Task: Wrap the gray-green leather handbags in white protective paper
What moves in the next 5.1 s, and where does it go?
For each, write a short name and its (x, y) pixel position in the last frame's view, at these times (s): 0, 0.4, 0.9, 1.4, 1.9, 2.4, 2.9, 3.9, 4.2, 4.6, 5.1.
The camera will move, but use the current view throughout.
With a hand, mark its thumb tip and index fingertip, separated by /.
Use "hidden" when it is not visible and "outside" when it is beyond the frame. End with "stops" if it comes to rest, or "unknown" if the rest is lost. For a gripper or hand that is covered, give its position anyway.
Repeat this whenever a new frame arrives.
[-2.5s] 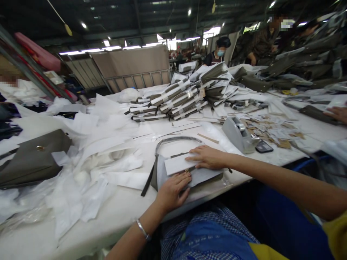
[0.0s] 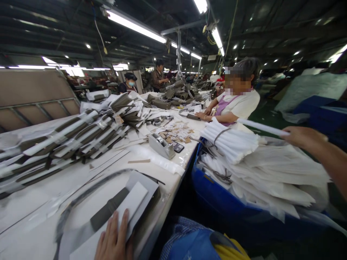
gray-green handbag with white paper covering: hidden (114, 223) (113, 221) (108, 223) (113, 222) (114, 222) (105, 227) (97, 228) (94, 228) (96, 226) (110, 222)
white foam roll: (263, 128) (174, 213) (140, 216) hidden hidden hidden hidden (129, 196) (126, 197) (132, 198) hidden
translucent white paper strip: hidden hidden hidden hidden hidden hidden hidden (165, 164) (161, 171) hidden hidden
right hand: (276, 123)/(281, 129) (189, 195)/(181, 193) (144, 215)/(136, 218) (150, 201)/(134, 205) (157, 199)/(149, 198) (158, 200)/(156, 195) (148, 202)/(149, 192) (164, 189)/(162, 192) (153, 197)/(148, 181) (135, 221)/(128, 207) (160, 181)/(154, 180)

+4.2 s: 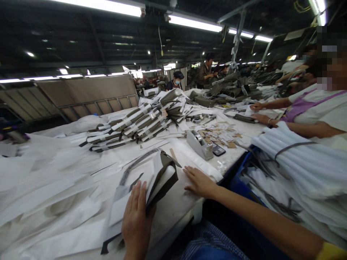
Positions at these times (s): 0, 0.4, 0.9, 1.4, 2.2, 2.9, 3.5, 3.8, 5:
gray-green handbag with white paper covering: (142, 191) (143, 190) (151, 192) (152, 203) (152, 203) (152, 203) (152, 202) (152, 201) (150, 196)
translucent white paper strip: (196, 168) hidden hidden hidden hidden (168, 161) (166, 160) (165, 172) (177, 190)
left hand: (150, 201)/(144, 185) (151, 202)/(149, 185) (157, 203)/(164, 186) (161, 214)/(167, 197) (166, 213)/(169, 197) (164, 213)/(168, 197) (162, 212)/(168, 195) (161, 212)/(168, 195) (162, 208)/(168, 188)
right hand: (185, 189)/(183, 173) (168, 202)/(164, 188) (194, 177)/(189, 174) (168, 155)/(162, 156) (160, 169)/(165, 166) (159, 167)/(162, 166) (161, 164)/(158, 153) (167, 176)/(161, 167) (183, 191)/(173, 193)

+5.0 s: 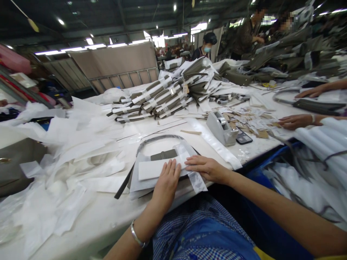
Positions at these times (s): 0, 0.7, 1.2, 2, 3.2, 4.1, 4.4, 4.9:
translucent white paper strip: (190, 168) (190, 163) (190, 164) (190, 163) (189, 157) stops
left hand: (173, 179)/(181, 164) (186, 179)/(189, 166) (183, 178)/(188, 165) (183, 176)/(185, 161) (180, 174)/(187, 159) (181, 174)/(187, 163) (181, 175)/(187, 164) (179, 176)/(187, 163)
right hand: (196, 170)/(186, 169) (196, 170)/(186, 167) (208, 166)/(206, 161) (205, 169)/(205, 162) (202, 187)/(201, 190) (178, 153)/(176, 152) (186, 156)/(181, 155) (198, 171)/(188, 171)

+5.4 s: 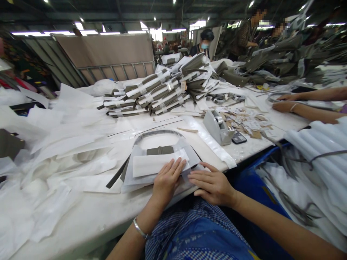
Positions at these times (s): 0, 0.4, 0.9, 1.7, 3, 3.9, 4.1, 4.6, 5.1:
left hand: (175, 175)/(185, 161) (175, 175)/(185, 161) (175, 175)/(185, 161) (176, 175)/(183, 161) (181, 173)/(185, 162) stops
right hand: (196, 189)/(190, 181) (200, 187)/(195, 182) (202, 197)/(197, 197) (196, 178)/(188, 177) (192, 170)/(186, 161) (196, 186)/(187, 184) (200, 183)/(193, 177) (199, 186)/(191, 187) (204, 192)/(194, 193)

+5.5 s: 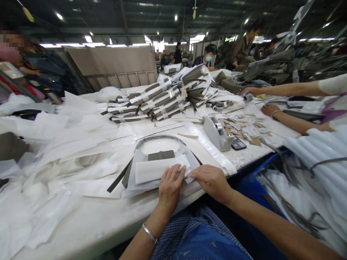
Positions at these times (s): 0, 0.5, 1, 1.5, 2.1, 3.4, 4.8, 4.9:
piece of clear tape: hidden hidden hidden (222, 129) (227, 128) (202, 176) (182, 166) (182, 166)
right hand: (194, 175)/(186, 176) (182, 166)/(184, 166) (185, 162)/(186, 161) (221, 127)/(221, 129) (229, 123)/(228, 127) (208, 176)/(207, 175) (182, 167)/(182, 161) (182, 166)/(182, 160)

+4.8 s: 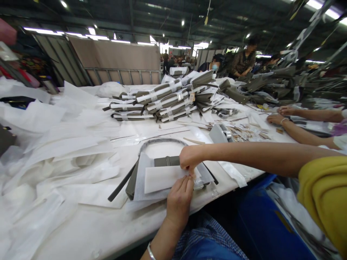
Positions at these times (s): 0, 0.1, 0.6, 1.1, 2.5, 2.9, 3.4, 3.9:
gray-green handbag with white paper covering: (167, 178) (167, 177) (169, 177) (170, 176) (179, 169) (180, 169) (173, 157) (169, 154)
translucent white paper strip: (195, 176) (195, 174) (196, 174) (194, 173) (201, 162) (204, 164) (191, 149) (184, 144)
piece of clear tape: (192, 175) (193, 174) (192, 171) (190, 166) hidden hidden hidden hidden
left hand: (190, 186)/(194, 180) (190, 186)/(194, 179) (190, 188)/(196, 180) (189, 188)/(198, 180) (162, 190)/(174, 177) (163, 192)/(176, 177) (158, 184)/(160, 171) (156, 182)/(154, 169)
right hand: (192, 175)/(193, 169) (192, 175)/(192, 168) (189, 172)/(188, 165) (187, 169)/(179, 153) (209, 180)/(200, 171) (201, 191)/(201, 186) (203, 178)/(200, 173) unknown

